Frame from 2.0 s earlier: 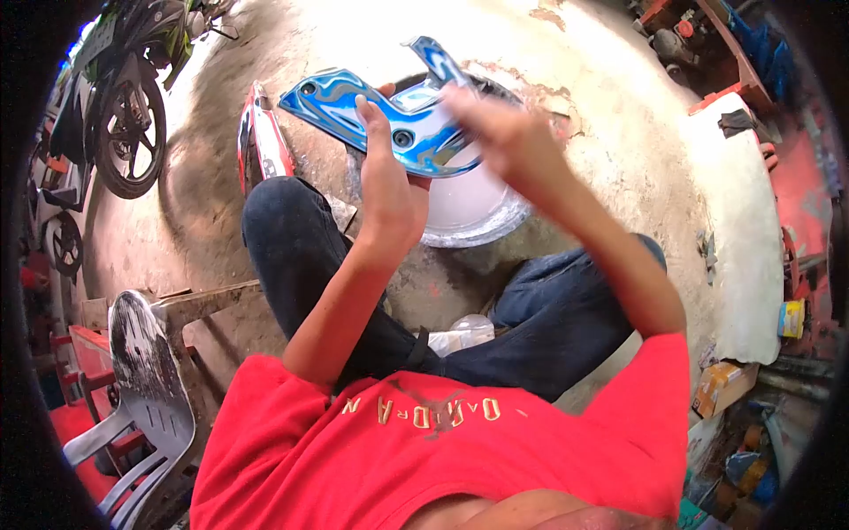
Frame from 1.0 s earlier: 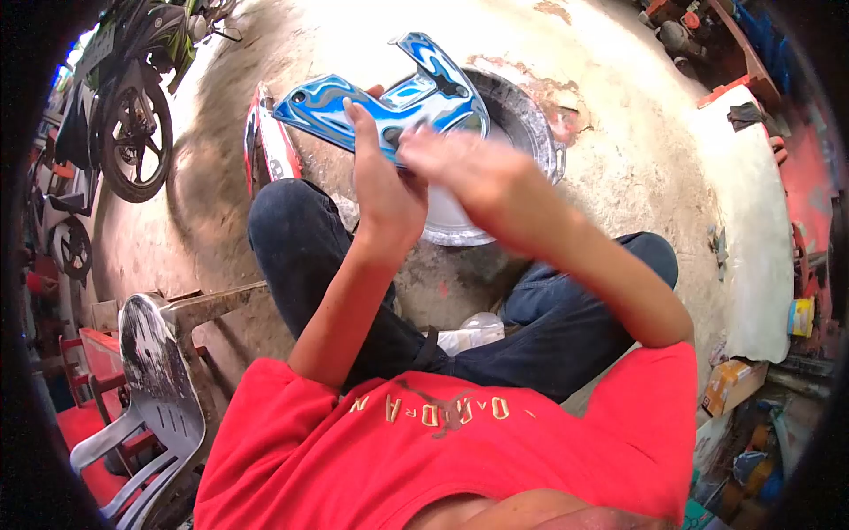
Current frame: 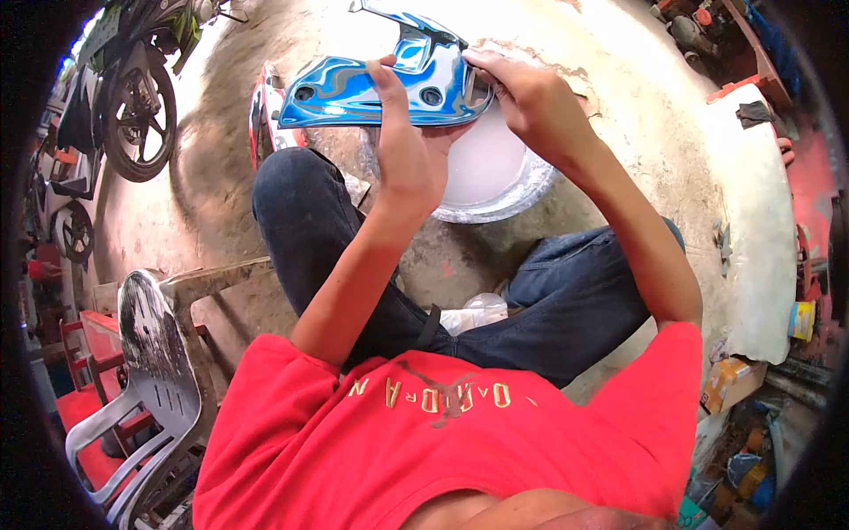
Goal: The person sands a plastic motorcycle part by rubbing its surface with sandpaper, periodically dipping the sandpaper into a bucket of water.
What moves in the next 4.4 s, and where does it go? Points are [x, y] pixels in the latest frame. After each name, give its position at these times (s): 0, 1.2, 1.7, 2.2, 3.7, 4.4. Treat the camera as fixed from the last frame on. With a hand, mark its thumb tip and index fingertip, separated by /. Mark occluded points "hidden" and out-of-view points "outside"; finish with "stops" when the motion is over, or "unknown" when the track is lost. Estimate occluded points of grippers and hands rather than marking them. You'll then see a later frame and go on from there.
blue and white patterned plastic motorcycle cover: [419, 90] [409, 81] [409, 79] [403, 76] [426, 86] [405, 107]
small dark piece of sandpaper: [470, 73] [462, 65] [478, 52] [405, 115] [489, 35] [416, 119]
left hand: [365, 67]/[400, 53] [388, 59]/[379, 48] [390, 60]/[376, 47] [381, 64]/[367, 50] [375, 54]/[409, 46] [334, 73]/[405, 71]
right hand: [501, 81]/[470, 54] [503, 95]/[469, 63] [505, 87]/[479, 48] [462, 140]/[426, 106] [519, 65]/[493, 34] [458, 162]/[422, 134]

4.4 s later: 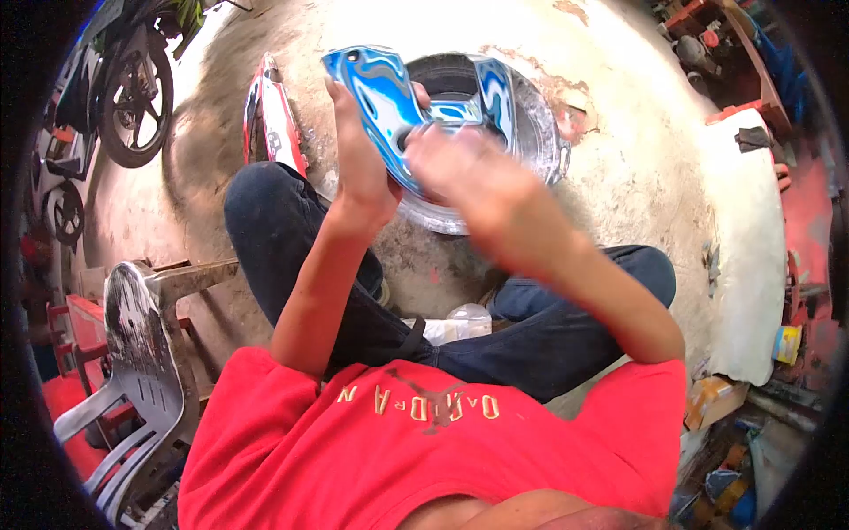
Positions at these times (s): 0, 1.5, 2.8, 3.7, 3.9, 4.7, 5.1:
blue and white patterned plastic motorcycle cover: [402, 122] [414, 227] [389, 142] [404, 137] [427, 139] [447, 123] [488, 117]
small dark piece of sandpaper: [413, 138] [466, 97] [470, 170] [467, 87] [446, 76] [471, 54] [508, 56]
left hand: [330, 81]/[405, 84] [354, 103]/[441, 150] [367, 113]/[377, 103] [386, 109]/[399, 102] [401, 107]/[420, 101] [414, 86]/[442, 85] [459, 72]/[488, 82]
right hand: [452, 186]/[417, 154] [471, 88]/[450, 95] [464, 170]/[462, 161] [464, 81]/[463, 84] [452, 85]/[440, 71] [490, 68]/[475, 48] [515, 78]/[505, 59]

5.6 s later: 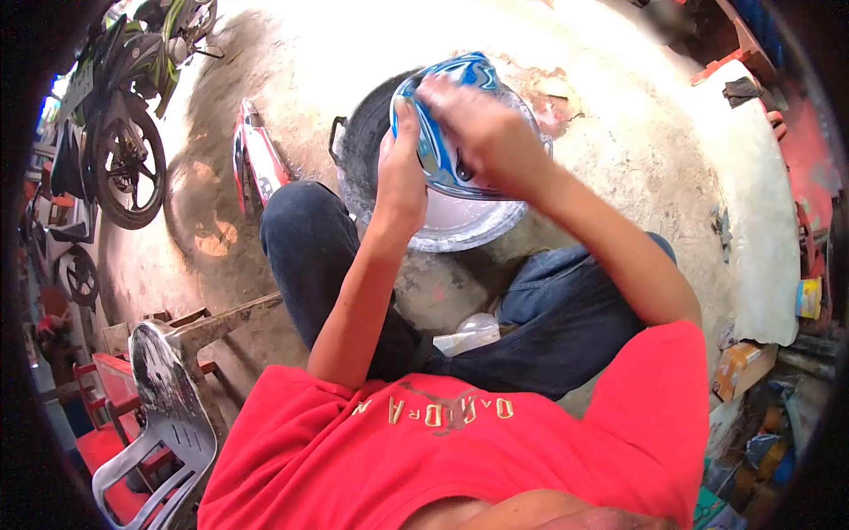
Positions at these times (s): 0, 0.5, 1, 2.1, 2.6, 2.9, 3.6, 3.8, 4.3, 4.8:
blue and white patterned plastic motorcycle cover: [442, 138] [435, 141] [429, 141] [428, 143] [428, 138] [419, 139] [432, 149] stops
small dark piece of sandpaper: [423, 93] hidden hidden [429, 90] [434, 85] [426, 89] [449, 81] [448, 86] [418, 95] [442, 81]
left hand: [397, 100]/[436, 96] [385, 112]/[420, 99] [375, 116]/[414, 101] [379, 123]/[413, 108] [375, 125]/[409, 109] [367, 122]/[398, 103] [386, 119]/[419, 109] [383, 121]/[417, 110] [380, 122]/[412, 109] [373, 124]/[414, 108]
right hand: [451, 118]/[430, 90] [464, 96]/[444, 69] [465, 109]/[439, 75] [450, 112]/[430, 81] [467, 105]/[448, 76] [459, 99]/[437, 73] [462, 88]/[450, 54] [468, 93]/[451, 66] [446, 116]/[413, 87] [457, 96]/[435, 68]

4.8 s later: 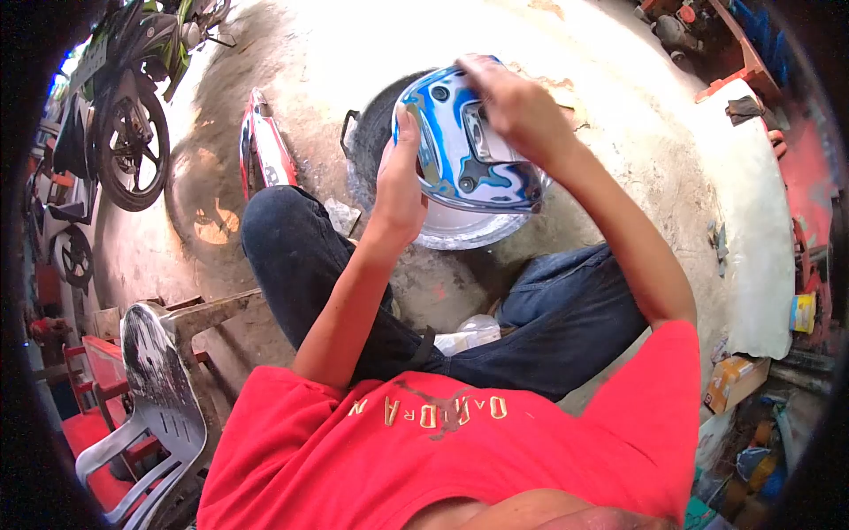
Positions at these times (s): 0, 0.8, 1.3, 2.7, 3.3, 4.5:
blue and white patterned plastic motorcycle cover: [451, 140] [449, 143] [450, 145] [433, 119] [430, 135] [385, 126]
small dark piece of sandpaper: [468, 77] [434, 95] [441, 99] [417, 120] [414, 109] hidden
left hand: [403, 109]/[440, 100] [402, 110]/[437, 104] [399, 107]/[433, 99] [390, 108]/[423, 94] [396, 109]/[436, 99] [338, 125]/[353, 108]
right hand: [482, 92]/[462, 64] [461, 116]/[439, 89] [468, 101]/[456, 70] [443, 141]/[416, 113] [447, 137]/[423, 109] [436, 158]/[405, 136]

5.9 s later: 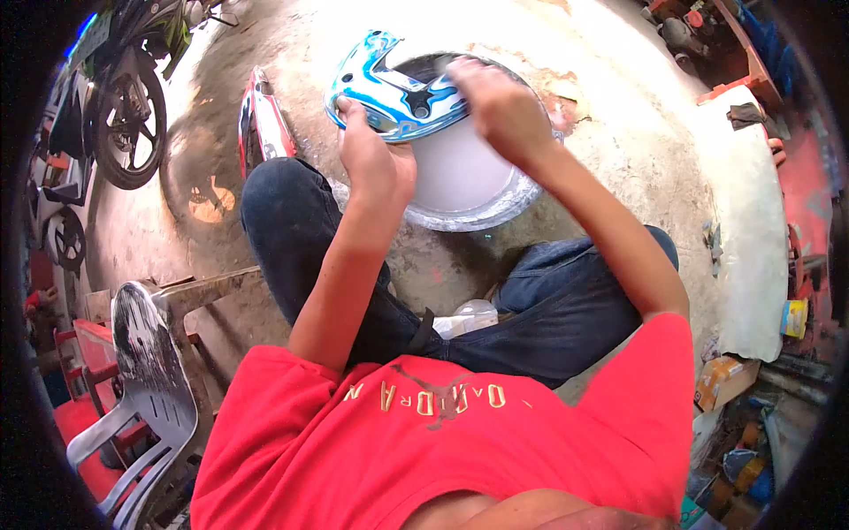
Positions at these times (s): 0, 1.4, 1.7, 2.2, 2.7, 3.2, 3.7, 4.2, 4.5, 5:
blue and white patterned plastic motorcycle cover: [401, 102] [391, 103] [405, 93] [410, 73] [426, 66] [444, 70] [430, 83] [438, 88] [432, 98] [405, 97]
small dark piece of sandpaper: hidden hidden hidden [489, 50] [452, 67] [499, 37] [445, 77] [475, 61] [475, 61] hidden
left hand: [342, 99]/[358, 81] [334, 103]/[356, 81] [358, 81]/[401, 63] [379, 60]/[413, 42] [375, 50]/[425, 36] [423, 56]/[442, 44] [424, 65]/[447, 51] [391, 59]/[409, 44] [383, 74]/[408, 59] [370, 72]/[393, 64]
right hand: [473, 94]/[454, 68] [444, 131]/[419, 105] [475, 99]/[454, 71] [515, 77]/[492, 49] [488, 93]/[458, 66] [526, 52]/[505, 19] [483, 93]/[461, 64] [497, 87]/[478, 56] [507, 92]/[482, 68] [467, 119]/[437, 93]

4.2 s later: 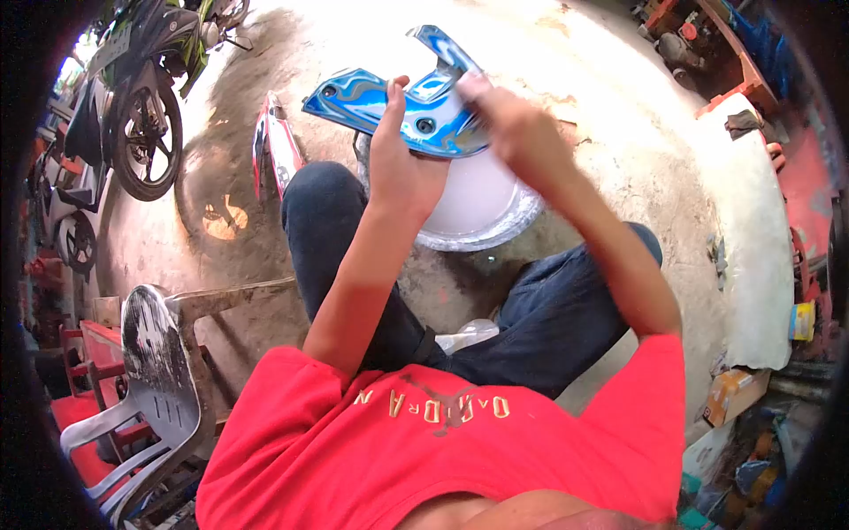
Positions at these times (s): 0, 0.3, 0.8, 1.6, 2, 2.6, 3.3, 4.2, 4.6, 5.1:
blue and white patterned plastic motorcycle cover: [431, 113] [427, 122] [403, 121] [411, 127] [406, 121] [410, 120] [411, 118] [417, 118] [417, 127] [419, 134]
small dark piece of sandpaper: [464, 87] [465, 87] hidden hidden [400, 147] [402, 141] [406, 139] [410, 147] hidden hidden
left hand: [390, 87]/[406, 74] [383, 101]/[405, 88] [373, 99]/[393, 92] [379, 97]/[400, 91] [375, 98]/[397, 93] [377, 98]/[399, 95] [378, 97]/[399, 95] [388, 100]/[409, 98] stops
right hand: [485, 110]/[467, 83] [495, 115]/[472, 94] [458, 140]/[431, 117] [465, 127]/[447, 103] [450, 155]/[417, 134] [441, 167]/[414, 145] [454, 158]/[423, 138] [452, 164]/[421, 140] [467, 151]/[440, 125] [465, 156]/[434, 124]

